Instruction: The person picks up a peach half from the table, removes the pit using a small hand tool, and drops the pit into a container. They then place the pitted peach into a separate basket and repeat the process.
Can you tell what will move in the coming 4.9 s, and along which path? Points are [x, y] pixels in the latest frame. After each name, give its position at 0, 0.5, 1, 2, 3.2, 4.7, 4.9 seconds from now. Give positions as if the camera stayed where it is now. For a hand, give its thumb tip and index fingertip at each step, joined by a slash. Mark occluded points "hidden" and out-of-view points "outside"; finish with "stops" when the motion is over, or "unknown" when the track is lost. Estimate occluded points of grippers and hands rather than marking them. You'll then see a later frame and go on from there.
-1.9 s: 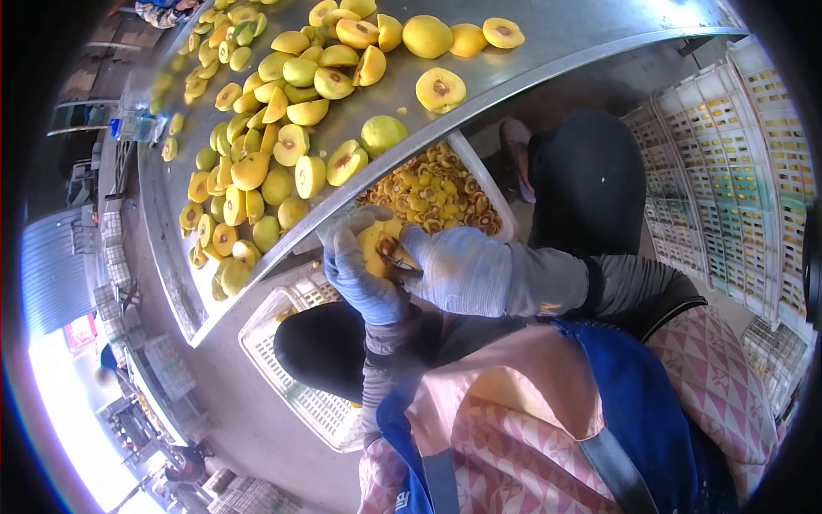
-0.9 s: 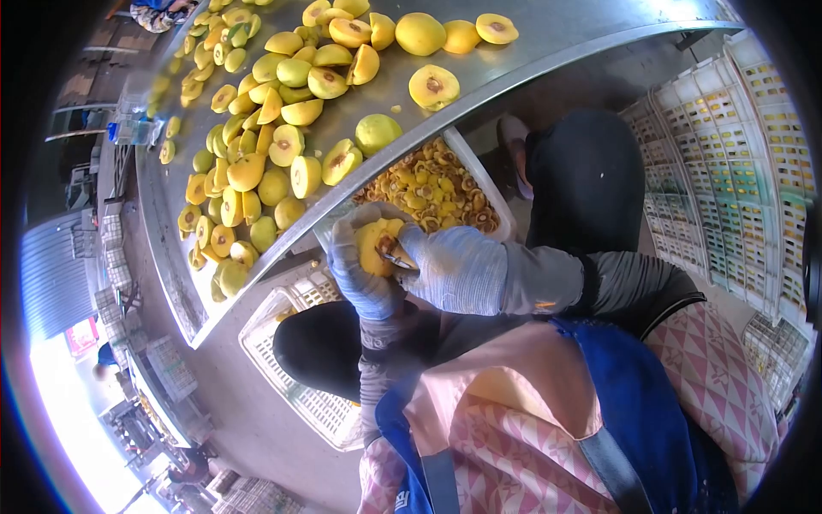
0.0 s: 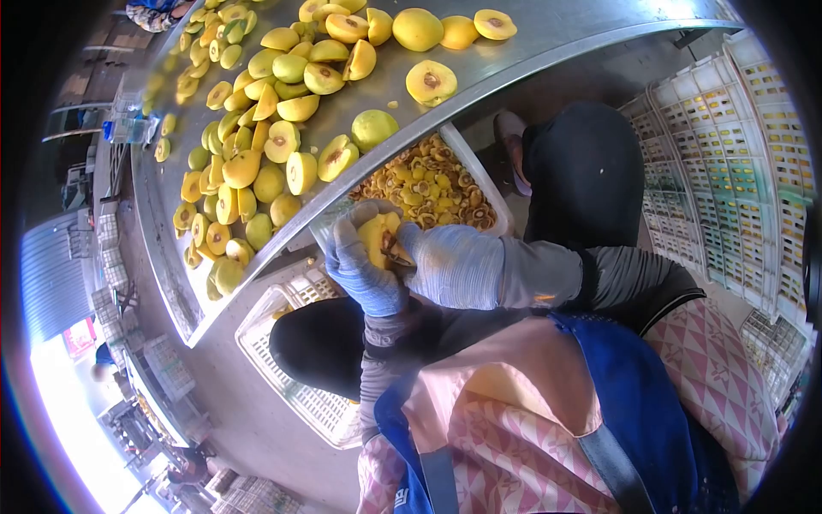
left hand: [335, 229]/[373, 210] [358, 232]/[363, 208] [355, 219]/[363, 206] [322, 226]/[370, 208] [348, 226]/[366, 208] [376, 226]/[371, 206] [359, 230]/[372, 209]
right hand: [409, 279]/[408, 242] [392, 274]/[397, 272] [413, 261]/[417, 235] [417, 269]/[412, 238] [402, 263]/[409, 244] [406, 265]/[410, 246] [400, 259]/[411, 266]

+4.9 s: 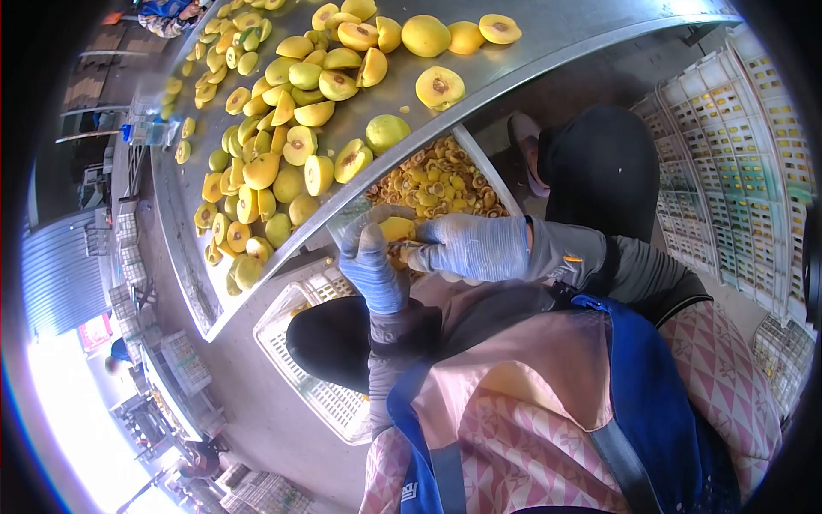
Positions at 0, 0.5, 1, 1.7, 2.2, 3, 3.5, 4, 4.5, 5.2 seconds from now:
pitting tool with wooden handle: [412, 245] [415, 257] [407, 235] [435, 131] [463, 30] [387, 238] [392, 230] [398, 239] [399, 238] [404, 246]
yellow peach half: [397, 234] [393, 230] [341, 257] hidden hidden hidden hidden hidden hidden hidden
orange-yellow peach half: [500, 30] [500, 30] [500, 30] [500, 30] [447, 101] [368, 233] [374, 229] stops
left hand: [371, 228]/[384, 209] [372, 225]/[376, 207] [291, 258]/[320, 231] [256, 323]/[255, 318] [377, 211]/[380, 202] [310, 237]/[349, 204] [315, 233]/[352, 195] [315, 219]/[370, 196] [330, 217]/[379, 198] [343, 222]/[360, 205]
right hand: [409, 256]/[421, 263] [407, 246]/[421, 269] [400, 246]/[420, 262] [430, 146]/[447, 130] [476, 51]/[482, 32] [393, 270]/[402, 237] [390, 257]/[400, 231] [401, 265]/[417, 242] [396, 252]/[402, 265] [411, 271]/[406, 234]

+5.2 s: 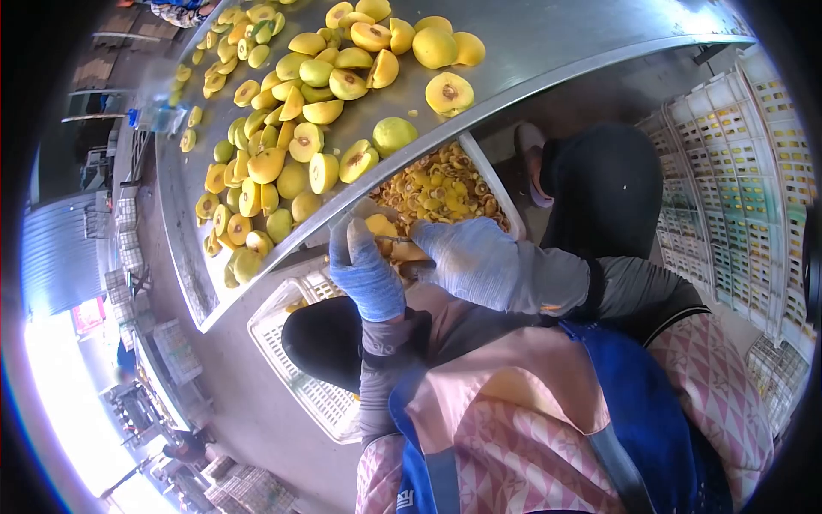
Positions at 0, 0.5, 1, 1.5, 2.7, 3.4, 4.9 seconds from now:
pitting tool with wooden handle: [406, 249] [422, 245] [430, 242] [431, 217] [407, 203] [399, 230] [408, 236]
orange-yellow peach half: [381, 231] [375, 248] [259, 360] hidden hidden hidden hidden
pale yellow peach half: [348, 85] [348, 85] [348, 85] [348, 85] [365, 212] [365, 229] [384, 221]
left hand: [347, 222]/[364, 206] [320, 234]/[372, 210] [251, 339]/[253, 326] [293, 168]/[281, 155] [321, 234]/[336, 172] [306, 241]/[347, 192] [324, 213]/[376, 188]
right hand: [411, 274]/[408, 238] [414, 268]/[417, 254] [434, 257]/[442, 229] [432, 237]/[446, 207] [392, 221]/[395, 227] [394, 256]/[397, 237] [403, 256]/[403, 270]

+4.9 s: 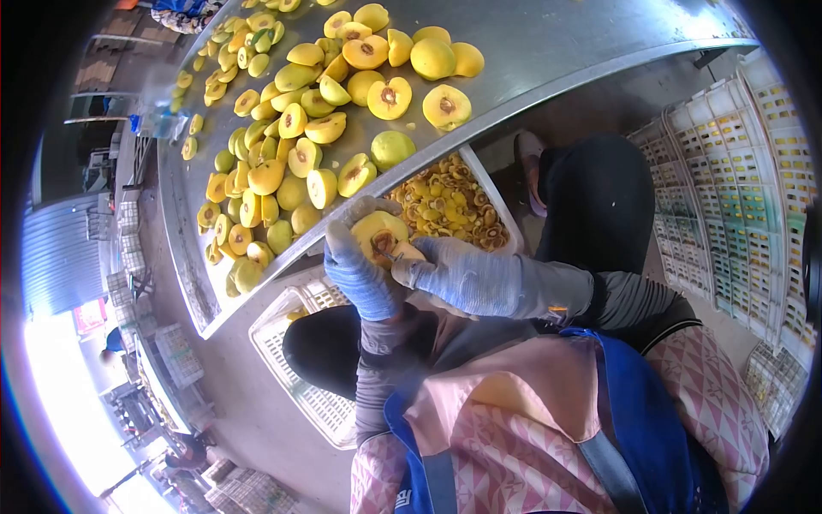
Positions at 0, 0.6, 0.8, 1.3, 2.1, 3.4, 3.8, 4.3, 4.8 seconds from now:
pitting tool with wooden handle: [405, 253] [408, 244] [407, 248] [409, 252] [410, 263] [426, 265] [424, 247] [447, 195] [427, 219]
pale yellow peach half: [380, 239] [384, 234] [388, 238] [390, 240] [393, 239] [264, 348] hidden hidden hidden
notched yellow peach half: [389, 98] [389, 98] [389, 98] [389, 98] [389, 98] [389, 98] [389, 98] [410, 89] [419, 250]
left hand: [321, 232]/[373, 205] [343, 210]/[378, 200] [349, 206]/[392, 208] [356, 206]/[398, 213] [365, 223]/[380, 215] [247, 338]/[254, 327] [308, 144]/[304, 135] [406, 110]/[388, 86] [378, 220]/[393, 190]
right hand: [399, 273]/[400, 285] [409, 263]/[423, 242] [414, 271]/[430, 248] [413, 269]/[427, 254] [410, 265]/[418, 290] [433, 277]/[444, 249] [430, 266]/[444, 242] [440, 214]/[446, 183] [413, 241]/[410, 199]

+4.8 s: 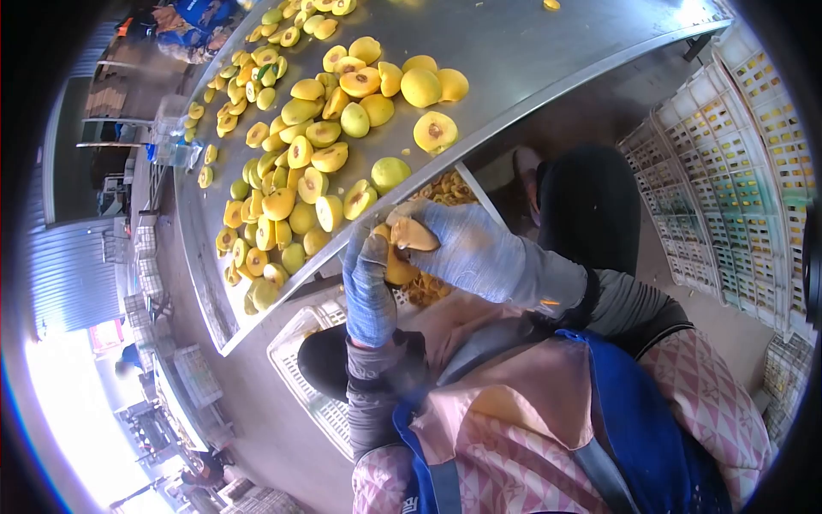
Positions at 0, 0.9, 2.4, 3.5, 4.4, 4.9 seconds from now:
pitting tool with wooden handle: [412, 234] [400, 253] [406, 263] [413, 272] stops
notched yellow peach half: [394, 257] [376, 249] [387, 249] [383, 250] [394, 249] [398, 253]
left hand: [371, 238]/[386, 211] [344, 254]/[356, 219] [337, 232]/[380, 217] [339, 246]/[371, 209] [378, 240]/[381, 226] [379, 244]/[386, 234]
right hand: [402, 254]/[397, 218] [404, 284]/[401, 263] [407, 281]/[405, 300] [412, 254]/[406, 298] [422, 286]/[424, 265] [416, 285]/[426, 277]

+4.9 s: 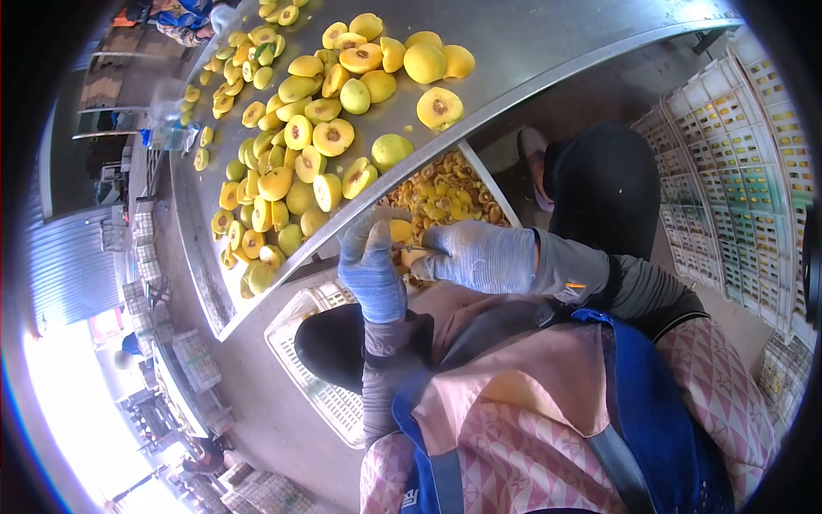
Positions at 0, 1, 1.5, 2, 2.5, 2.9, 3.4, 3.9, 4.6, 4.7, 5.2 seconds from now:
pitting tool with wooden handle: [415, 253] [407, 258] [404, 262] [428, 270] [422, 242] [420, 174] [403, 225] [399, 229] [403, 244] stops
notched yellow peach half: [399, 234] [387, 239] [375, 259] [281, 362] hidden hidden hidden hidden hidden hidden hidden
golden yellow peach half: [333, 136] [333, 136] [333, 136] [333, 136] [340, 129] [365, 151] [357, 241] [363, 225] [377, 229] stops
left hand: [380, 224]/[386, 213] [355, 229]/[380, 217] [323, 252]/[369, 225] [267, 340]/[271, 339] [336, 133]/[316, 130] [370, 155]/[354, 136] [311, 224]/[343, 198] [334, 227]/[349, 197] [320, 214]/[375, 199] [324, 213]/[374, 198] [336, 221]/[381, 207]
right hand: [419, 268]/[429, 260] [405, 270]/[410, 261] [410, 272]/[423, 286] [438, 283]/[446, 257] [424, 261]/[437, 237] [413, 190]/[417, 175] [402, 253]/[419, 228] [396, 254]/[408, 236] [409, 272]/[413, 247] [410, 274]/[410, 252] [405, 249]/[407, 276]

